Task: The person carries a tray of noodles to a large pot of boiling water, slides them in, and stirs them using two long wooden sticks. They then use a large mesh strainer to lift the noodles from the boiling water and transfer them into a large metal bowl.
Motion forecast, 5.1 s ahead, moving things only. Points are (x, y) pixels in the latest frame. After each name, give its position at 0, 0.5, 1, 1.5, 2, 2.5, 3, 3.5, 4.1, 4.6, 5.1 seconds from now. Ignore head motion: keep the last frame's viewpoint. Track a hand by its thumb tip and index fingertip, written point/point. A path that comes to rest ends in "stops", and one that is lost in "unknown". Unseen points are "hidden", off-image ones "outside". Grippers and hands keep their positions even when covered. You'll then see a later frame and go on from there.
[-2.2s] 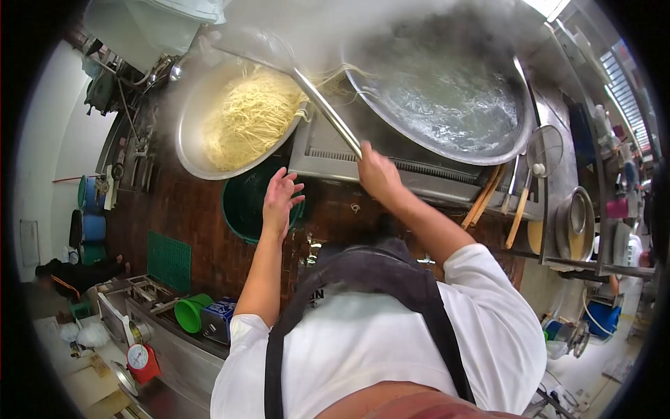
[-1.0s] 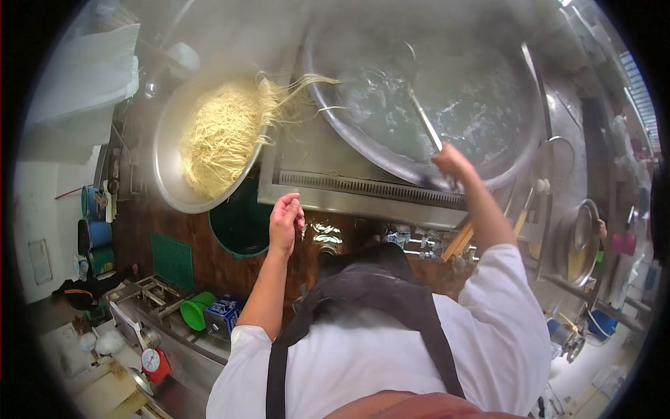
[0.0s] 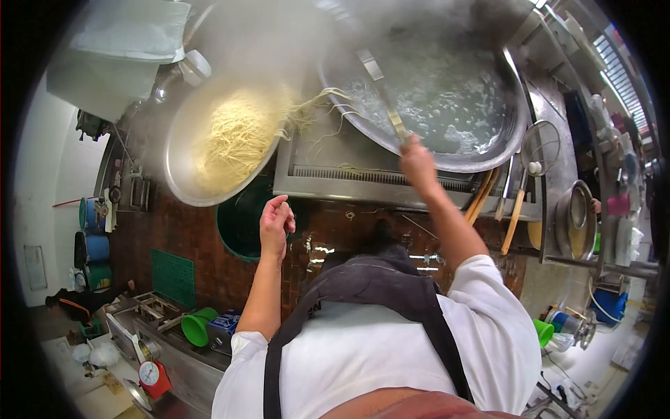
mesh strainer with metal handle: (364, 57) (493, 87) (421, 127) (259, 121) (463, 111) (408, 91) (425, 78) (500, 121) (427, 85) (437, 53) (429, 68)
left hand: (285, 203)/(287, 197) (330, 169)/(330, 166) (320, 188)/(320, 184) (277, 232)/(278, 226) (300, 202)/(302, 199) (328, 163)/(324, 159) (330, 165)/(326, 158) (335, 169)/(333, 161) (333, 175)/(329, 170) (328, 181)/(322, 174) (308, 208)/(305, 196)
right hand: (403, 146)/(408, 140) (508, 130)/(509, 130) (435, 200)/(439, 197) (332, 195)/(335, 181) (534, 197)/(536, 174) (448, 142)/(449, 138) (472, 139)/(472, 125) (580, 188)/(573, 161) (459, 125)/(458, 121) (474, 104)/(473, 98) (434, 128)/(441, 128)

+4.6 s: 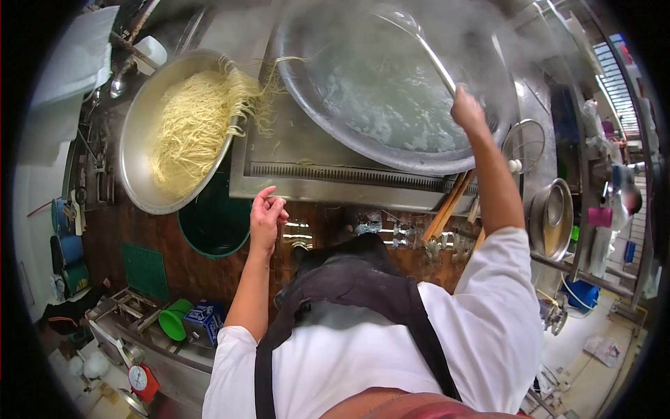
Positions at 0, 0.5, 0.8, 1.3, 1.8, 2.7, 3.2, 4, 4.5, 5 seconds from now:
mesh strainer with metal handle: (420, 38) (409, 61) (479, 60) (479, 36) (451, 46) (307, 102) (382, 20) (434, 116) (292, 137) (183, 105)
left hand: (281, 200)/(275, 189) (260, 236)/(256, 220) (241, 246)/(237, 231) (271, 218)/(268, 204) (281, 197)/(276, 188) (248, 254)/(244, 238) (244, 241)/(239, 227) (261, 228)/(257, 215) (242, 278)/(239, 261) (268, 286)/(266, 268)
right hand: (458, 101)/(458, 94) (409, 134)/(417, 133) (431, 139)/(439, 138) (477, 111)/(490, 109) (465, 92)/(464, 92) (323, 189)/(331, 189) (410, 127)/(417, 114) (448, 165)/(449, 168) (308, 224)/(316, 225) (282, 201)/(286, 184)

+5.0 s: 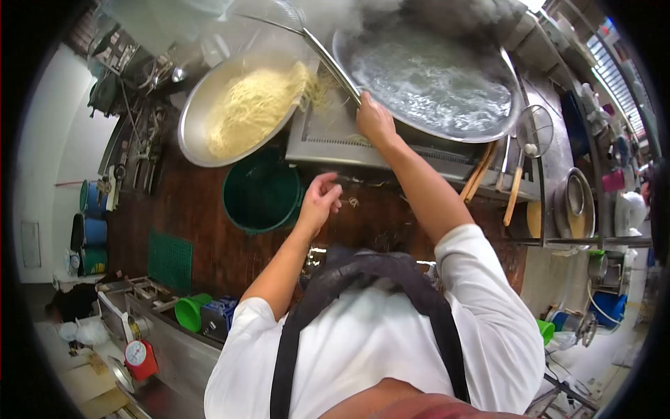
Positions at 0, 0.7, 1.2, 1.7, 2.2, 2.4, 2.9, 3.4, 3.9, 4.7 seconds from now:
mesh strainer with metal handle: (306, 34) (550, 140) (552, 110) (522, 92) (537, 135) (538, 140) (528, 149) stops
mesh strainer with wooden handle: (522, 157) (522, 157) (524, 145) (533, 160) (563, 169) (549, 161) (533, 150) stops
left hand: (339, 188)/(336, 177) (494, 185)/(487, 182) (539, 174)/(533, 172) (506, 156)/(500, 153) (529, 188)/(521, 185) (531, 195)/(525, 196) (515, 209)/(509, 205) (517, 203)/(505, 190) (516, 199)/(505, 191) (520, 198)/(508, 191)
right hand: (361, 113)/(365, 104) (528, 185)/(531, 190) (530, 172)/(534, 176) (538, 202)/(539, 205) (575, 217)/(576, 214) (558, 209)/(562, 207) (529, 183)/(534, 185) (528, 183)/(533, 181) (525, 182)/(531, 182) (529, 180)/(531, 186)

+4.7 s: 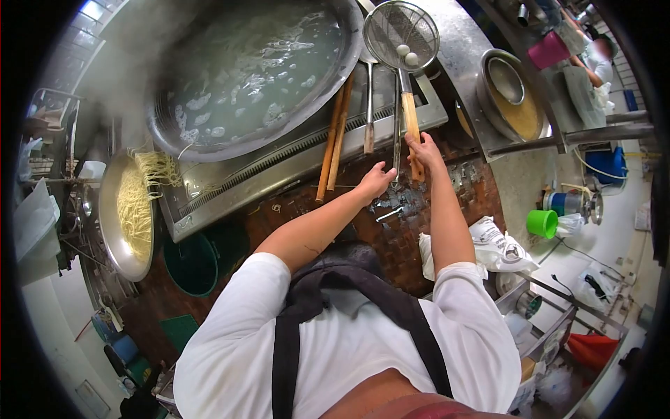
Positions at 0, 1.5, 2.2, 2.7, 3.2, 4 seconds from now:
mesh strainer with wooden handle: (404, 78) (392, 79) (377, 93) stops
clump of yellow noodles: (157, 170) (157, 170) (157, 170) (157, 170) (157, 170) (121, 216)
left hand: (396, 170)/(383, 162) (393, 192)/(380, 182) (317, 239)/(323, 231) (131, 191)/(134, 186) (143, 150)/(140, 152) (107, 226)/(107, 219)
right hand: (405, 135)/(421, 132) (375, 139)/(398, 133) (377, 142)/(389, 135) (332, 180)/(340, 169) (211, 241)/(213, 229) (173, 178)/(187, 169)

